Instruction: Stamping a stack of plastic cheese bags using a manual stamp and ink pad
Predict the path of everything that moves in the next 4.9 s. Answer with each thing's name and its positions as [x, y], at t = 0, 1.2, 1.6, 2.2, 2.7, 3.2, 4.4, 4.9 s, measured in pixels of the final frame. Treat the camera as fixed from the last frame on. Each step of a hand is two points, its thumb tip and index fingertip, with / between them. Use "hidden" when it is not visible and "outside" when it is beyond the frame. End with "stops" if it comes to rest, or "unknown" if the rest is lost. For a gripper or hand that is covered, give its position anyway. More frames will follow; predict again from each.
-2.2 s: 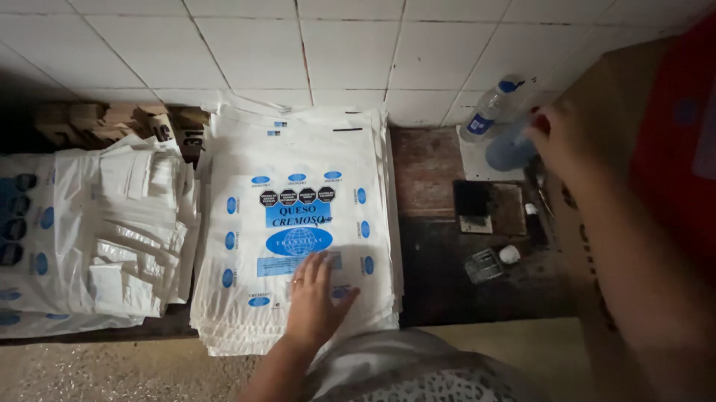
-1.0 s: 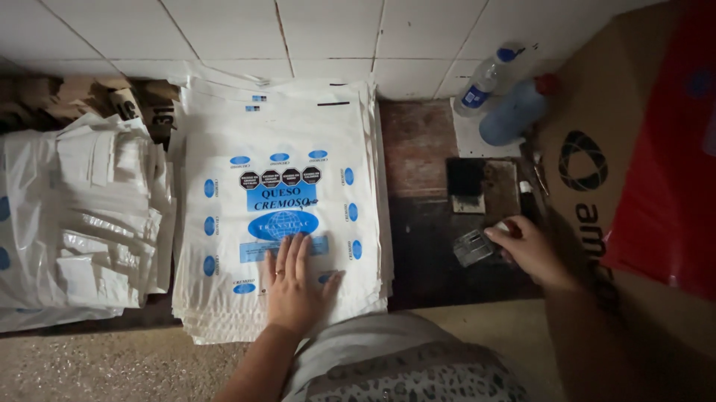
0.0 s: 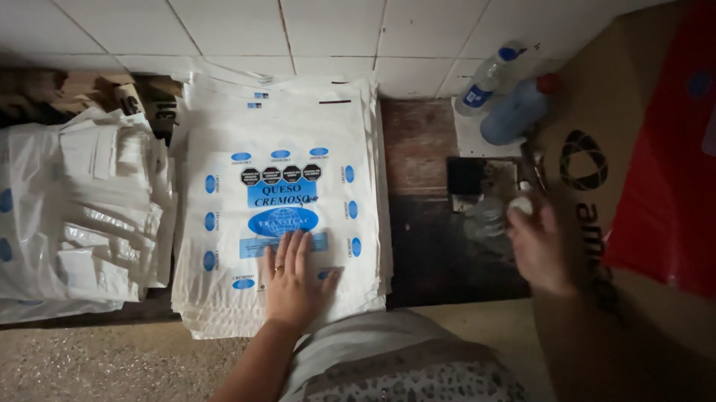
date stamp with red knob: [499, 214] [478, 178] [477, 180] [498, 172] [490, 183] [484, 190] [297, 255] [359, 234]
left hand: [337, 273]/[308, 233] [337, 272]/[308, 232] [336, 271]/[308, 233] [335, 273]/[307, 234] [336, 273]/[307, 233] [336, 270]/[302, 233] [277, 305]/[279, 279] [271, 307]/[277, 288]
right hand: [509, 206]/[521, 195] [474, 186]/[493, 163] [473, 188]/[490, 167] [498, 177]/[521, 152] [489, 188]/[510, 165] [485, 195]/[505, 172] [303, 262]/[308, 236] [369, 244]/[394, 215]

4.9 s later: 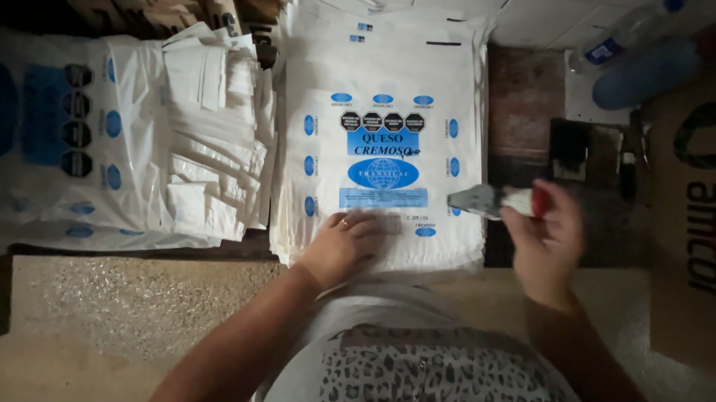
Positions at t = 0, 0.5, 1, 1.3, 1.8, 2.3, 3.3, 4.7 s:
date stamp with red knob: [499, 201] [517, 229] [512, 246] [466, 241] [437, 200] [490, 212] [477, 196] [442, 235]
left hand: [373, 261]/[380, 244] [370, 247]/[387, 233] [381, 231]/[384, 232] [373, 209]/[375, 202] [384, 247]/[395, 234] [377, 230]/[380, 225] [372, 239]/[378, 225] [370, 211]/[376, 207]
right hand: [500, 211]/[537, 184] [522, 239]/[554, 214] [515, 255]/[549, 231] [460, 259]/[491, 227] [428, 209]/[442, 183] [491, 222]/[522, 194] [479, 202]/[503, 176] [437, 249]/[457, 220]

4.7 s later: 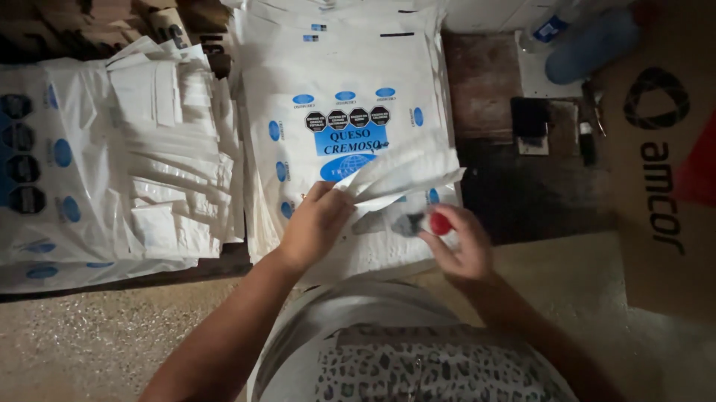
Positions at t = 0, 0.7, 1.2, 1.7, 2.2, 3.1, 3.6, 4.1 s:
date stamp with red knob: [422, 223] [477, 204] [456, 238] [441, 228] [432, 177] [566, 121] [570, 116] [508, 203]
left hand: [348, 209]/[354, 204] [361, 247]/[361, 221] [360, 221]/[360, 213] [352, 213]/[357, 204] [354, 217]/[353, 207] [323, 78]/[347, 43] [298, 231]/[308, 219] [302, 190]/[302, 193]
right hand: [419, 238]/[435, 206] [490, 211]/[507, 184] [465, 250]/[480, 215] [441, 239]/[456, 208] [434, 187]/[448, 156] [573, 125]/[592, 100] [576, 118]/[598, 94] [524, 210]/[543, 177]

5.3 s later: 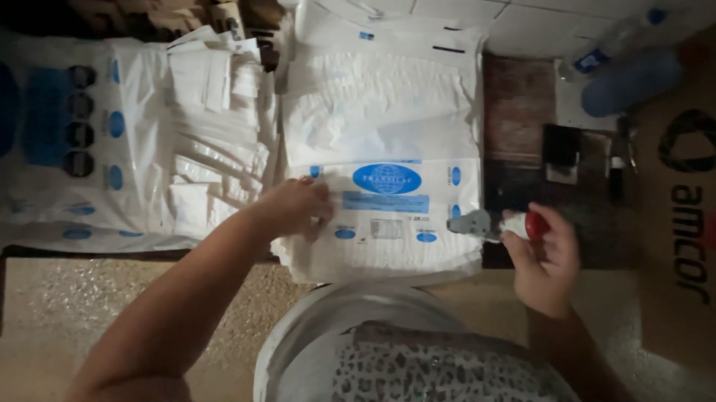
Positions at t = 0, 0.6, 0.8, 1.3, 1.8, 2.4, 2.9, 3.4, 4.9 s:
date stamp with red knob: [499, 226] [504, 246] [501, 244] [500, 240] [495, 247] [431, 210] [466, 223] [446, 194] [466, 189]
white and blue plastic cheese bag: hidden hidden hidden hidden hidden [384, 180] [383, 162] hidden hidden
left hand: [315, 236]/[320, 222] [353, 268]/[391, 249] [317, 384]/[404, 361] [308, 232]/[317, 228] [322, 214]/[323, 215] [313, 232]/[333, 211] [326, 188]/[321, 182] [310, 250]/[332, 216] [322, 232]/[322, 223]
right hand: [504, 234]/[535, 207] [510, 255]/[541, 231] [509, 255]/[536, 231] [509, 249]/[538, 226] [503, 258]/[530, 233] [426, 219]/[441, 196] [469, 231]/[493, 202] [452, 200]/[468, 174] [472, 194]/[493, 170]

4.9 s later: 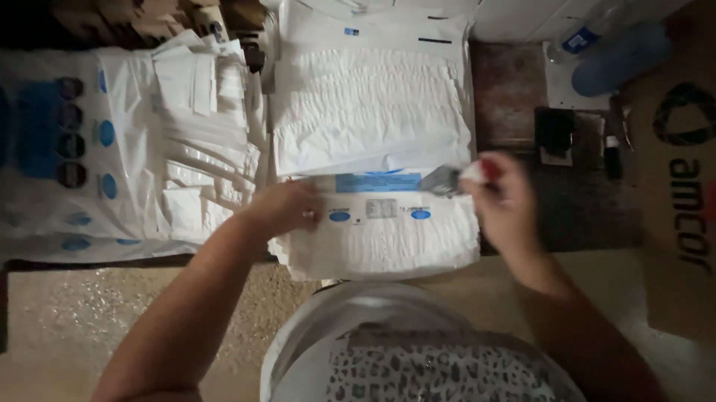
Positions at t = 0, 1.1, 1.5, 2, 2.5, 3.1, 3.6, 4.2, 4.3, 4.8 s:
date stamp with red knob: [459, 176] [522, 163] [422, 188] [476, 204] [429, 181] [451, 212] [443, 179] [415, 194] [421, 183] [473, 205]
white and blue plastic cheese bag: hidden hidden hidden hidden [376, 179] [375, 163] hidden hidden hidden hidden
left hand: [317, 229]/[317, 219] [303, 109]/[276, 94] [307, 231]/[315, 207] [320, 188]/[316, 183] [306, 230]/[317, 209] [315, 164]/[316, 161] [311, 221]/[317, 209] [332, 170]/[325, 125] [310, 230]/[332, 196] [314, 208]/[319, 204]
right hand: [465, 181]/[484, 155] [530, 166]/[555, 140] [419, 196]/[430, 168] [487, 213]/[511, 180] [433, 186]/[446, 159] [454, 220]/[475, 191] [447, 179]/[462, 151] [411, 202]/[424, 176] [421, 188]/[434, 160] [486, 214]/[505, 183]

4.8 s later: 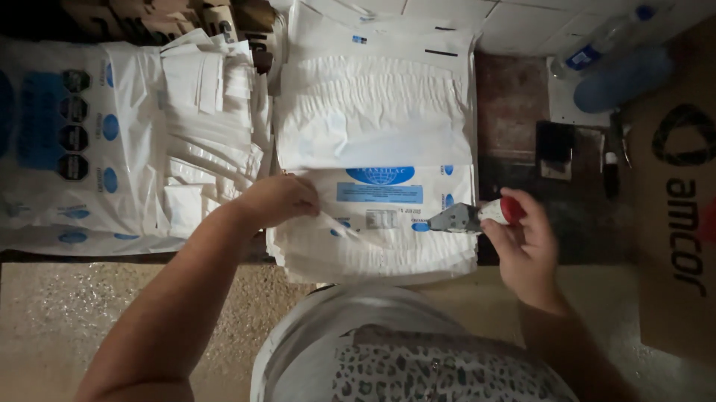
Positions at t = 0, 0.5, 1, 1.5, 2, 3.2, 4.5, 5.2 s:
date stamp with red knob: [477, 216] [426, 212] [525, 152] [579, 148] [591, 135] [434, 216] [451, 195] [421, 215]
white and blue plastic cheese bag: [378, 188] [385, 145] hidden hidden hidden hidden hidden hidden
white and blue plastic cheese bag: hidden [381, 194] [381, 194] [382, 190] [386, 153] hidden hidden hidden
left hand: [317, 212]/[322, 208] [306, 141]/[291, 133] [314, 232]/[320, 214] [312, 212]/[317, 213] [309, 140]/[310, 148] [313, 139]/[313, 139] [306, 243]/[324, 215] [322, 207]/[336, 174]
right hand: [490, 225]/[509, 195] [424, 223]/[440, 198] [532, 158]/[558, 133] [589, 152]/[606, 131] [603, 136]/[619, 115] [434, 225]/[450, 198] [462, 200]/[477, 174] [414, 223]/[428, 195]

